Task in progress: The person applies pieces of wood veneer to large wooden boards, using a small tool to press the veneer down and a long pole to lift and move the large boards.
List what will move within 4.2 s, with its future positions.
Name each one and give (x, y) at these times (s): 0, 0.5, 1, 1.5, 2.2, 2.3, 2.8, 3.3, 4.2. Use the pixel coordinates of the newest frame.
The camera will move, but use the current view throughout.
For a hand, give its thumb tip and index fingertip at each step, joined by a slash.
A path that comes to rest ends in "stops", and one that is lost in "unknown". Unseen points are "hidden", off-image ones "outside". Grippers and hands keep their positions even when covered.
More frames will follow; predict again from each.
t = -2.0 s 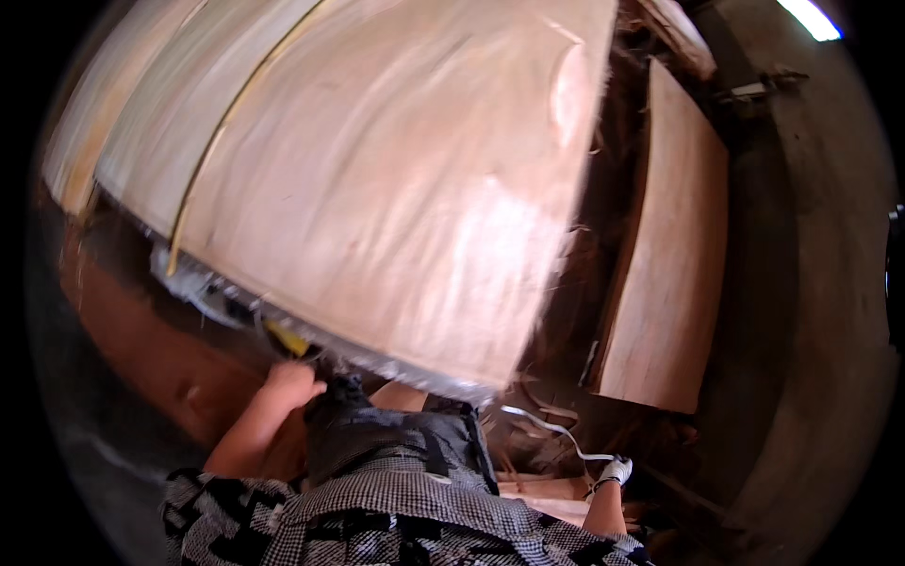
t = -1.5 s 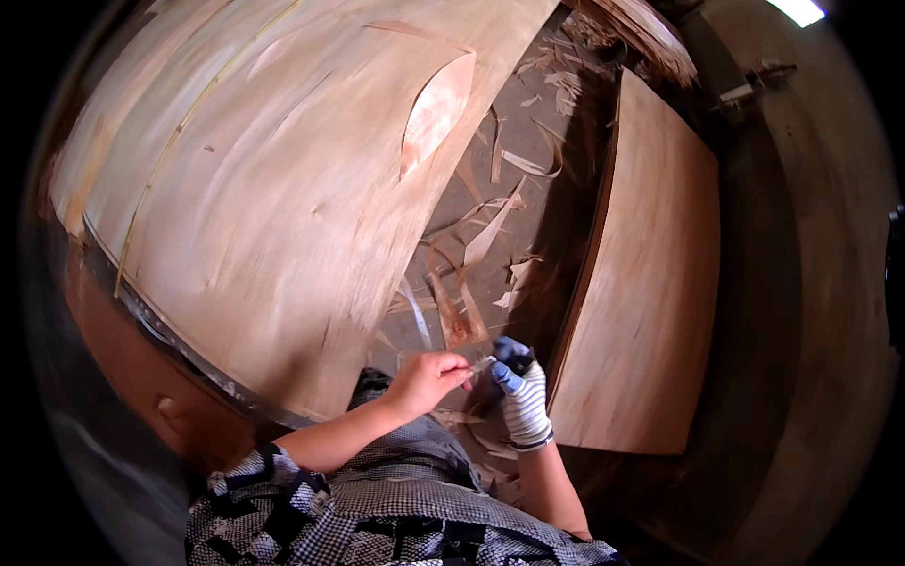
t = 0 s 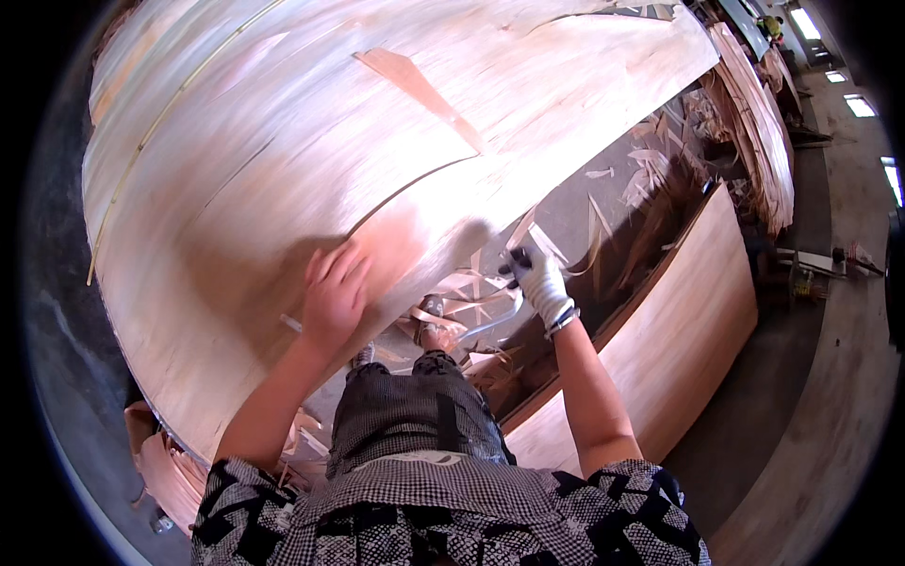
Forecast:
white tape strip: (495, 318) (492, 251) (489, 251) (439, 299) (517, 202) (536, 203) (504, 147) (307, 104) (324, 54)
left hand: (357, 286)/(366, 259) (466, 193)/(468, 165) (443, 215)/(443, 187) (371, 261)/(368, 237) (493, 161)/(496, 131) (513, 170)/(513, 144) (418, 202)/(407, 166) (213, 161)/(199, 143) (276, 47)/(270, 29)
right hand: (509, 260)/(507, 258) (487, 184)/(499, 181) (505, 233)/(506, 229) (429, 261)/(433, 261) (500, 154)/(504, 156) (518, 153)/(523, 148) (516, 157)/(509, 153) (269, 94)/(273, 96) (288, 41)/(307, 43)

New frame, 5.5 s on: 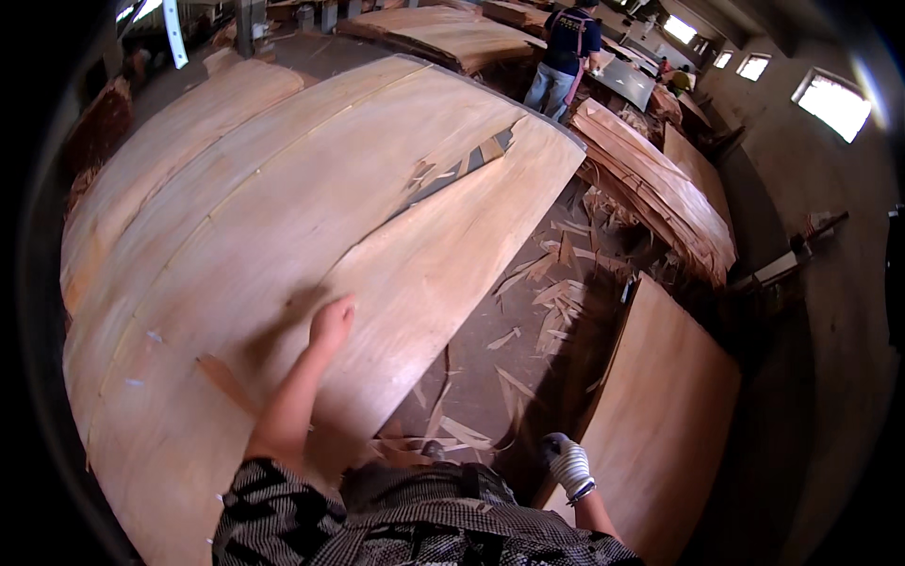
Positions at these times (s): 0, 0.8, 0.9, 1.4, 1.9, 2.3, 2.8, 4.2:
large pale cracked veneer sheet: (304, 262) (400, 192) (403, 184) (445, 148) (445, 148) (419, 158) (441, 128) (452, 157)
narrow veneer scrap strip: (443, 178) (443, 178) (443, 178) (450, 188) (453, 170) (446, 115) (508, 309) hidden
left hand: (352, 311)/(352, 297) (446, 206)/(430, 222) (447, 203)/(436, 219) (463, 207)/(457, 203) (467, 193)/(466, 186) (493, 139)/(493, 132) (505, 335)/(501, 342) (493, 190)/(483, 170)
right hand: (546, 448)/(547, 440) (581, 308)/(578, 303) (572, 291)/(568, 287) (509, 176)/(502, 174) (484, 167)/(476, 169) (496, 150)/(493, 150) (511, 146)/(510, 143) (494, 170)/(491, 163)

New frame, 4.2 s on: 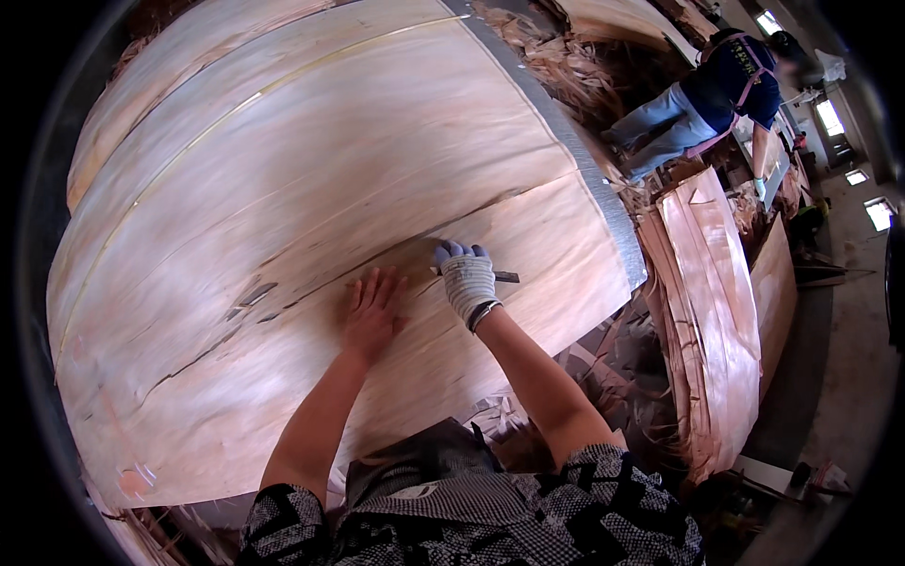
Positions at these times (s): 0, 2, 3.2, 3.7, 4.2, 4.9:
black utility knife: (498, 276) (438, 226) (388, 266) stops
left hand: (404, 318)/(401, 279) (379, 292)/(356, 260) (325, 348)/(309, 319) (129, 429)/(116, 420) unknown
right hand: (438, 269)/(441, 251) (438, 234)/(439, 232) (426, 362)/(418, 343) (312, 383)/(296, 368) (120, 435)/(108, 421) unknown

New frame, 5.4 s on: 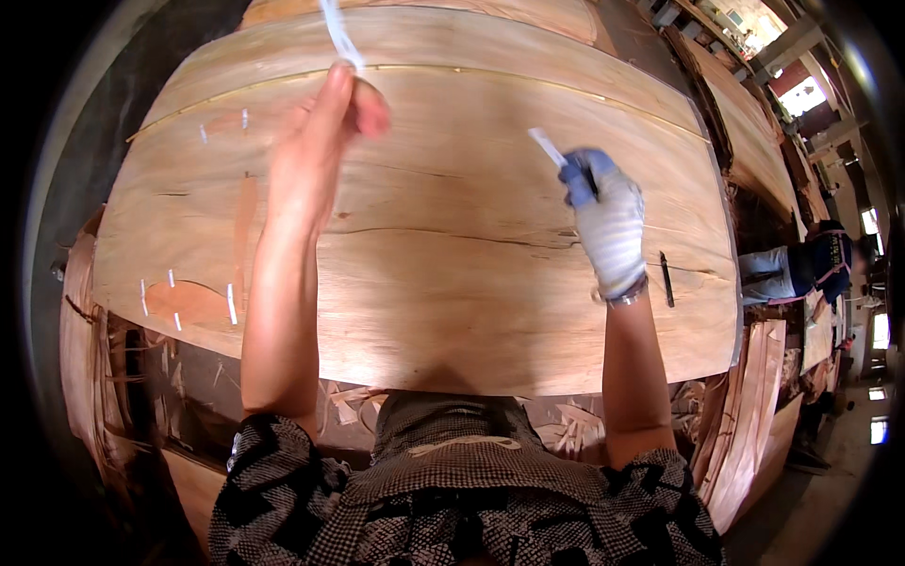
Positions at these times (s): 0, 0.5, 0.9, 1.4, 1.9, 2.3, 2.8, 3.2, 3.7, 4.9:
black utility knife: (666, 279) (666, 279) (666, 279) (666, 279) (666, 279) (666, 279) (666, 279) (666, 279) (666, 279) (684, 294)
white tape strip: (549, 149) (495, 267) (452, 309) (557, 315) (643, 302) (684, 294) (680, 272) (673, 284) (664, 300) (673, 293)
left hand: (358, 91)/(387, 135) (438, 259)/(441, 254) (421, 262)/(438, 241) (447, 255)/(451, 234) (662, 285)/(673, 263) (674, 279)/(682, 255) (684, 293)/(693, 284) (673, 287)/(679, 270) (662, 309)/(670, 289) (665, 310)/(667, 298)
right hand: (573, 167)/(573, 161) (500, 271)/(500, 279) (446, 254)/(448, 259) (562, 317)/(558, 317) (700, 315)/(695, 317) (688, 279)/(684, 283) (685, 295)/(687, 299) (701, 296)/(698, 294) (669, 305)/(666, 309) (676, 303)/(668, 296)

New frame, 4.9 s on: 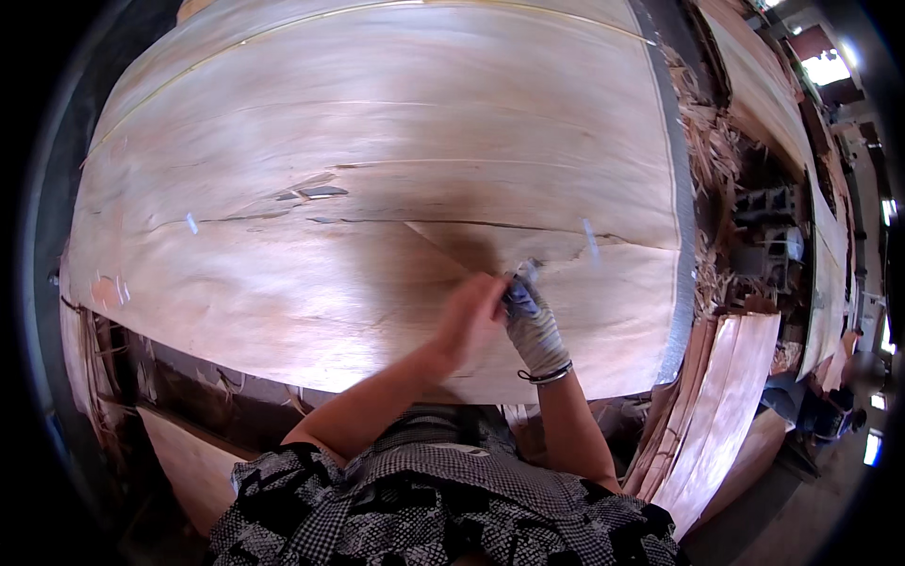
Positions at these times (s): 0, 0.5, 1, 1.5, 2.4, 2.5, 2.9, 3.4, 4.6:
black utility knife: (523, 277) (570, 270) (493, 211) (508, 271) (390, 386) (345, 405) (236, 425) (145, 373) (74, 281)
white tape strip: (520, 270) (538, 268) (468, 220) hidden hidden hidden hidden hidden hidden
left hand: (497, 298)/(501, 279) (450, 237)/(447, 196) (443, 233)/(444, 199) (447, 234)/(460, 206) (302, 370)/(290, 347) (294, 406)/(282, 387) (306, 476)/(301, 468) (245, 461)/(248, 458) (106, 369)/(110, 370)
right hand: (521, 290)/(514, 275) (536, 269)/(534, 269) (466, 221)/(472, 235) (501, 286)/(515, 278) (396, 393)/(404, 379) (350, 411)/(358, 396) (240, 433)/(245, 417) (147, 381)/(152, 374) (73, 285)/(77, 280)

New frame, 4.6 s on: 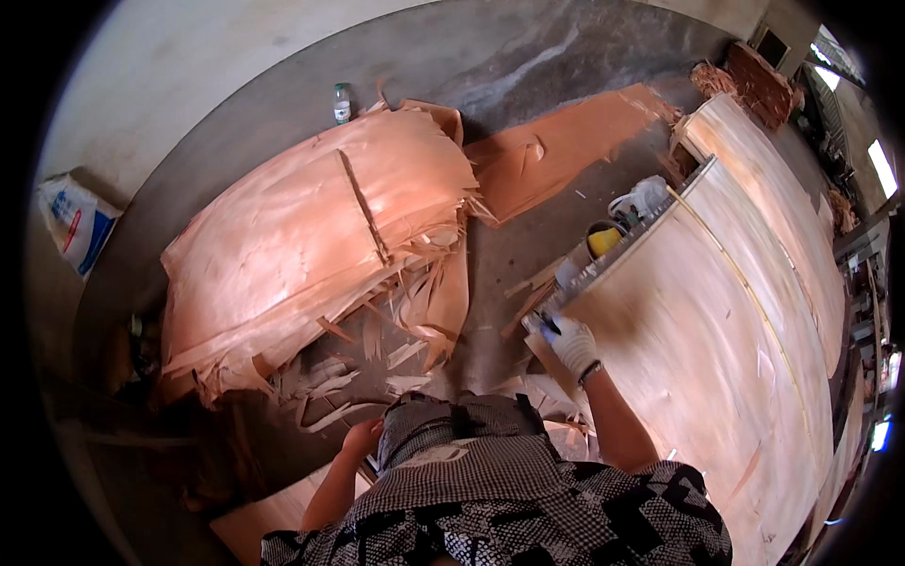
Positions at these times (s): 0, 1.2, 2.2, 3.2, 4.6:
black utility knife: (546, 324) (475, 242) (553, 140) outside hidden
long torn orange veneer piece: (438, 120) (438, 120) (524, 109) (659, 442) outside
left hand: (379, 427)/(377, 426) (358, 188)/(354, 169) (372, 189)/(364, 169) (605, 531)/(652, 508) outside
right hand: (542, 328)/(545, 325) (466, 238)/(471, 241) (547, 135)/(565, 131) (623, 565)/(614, 564) outside

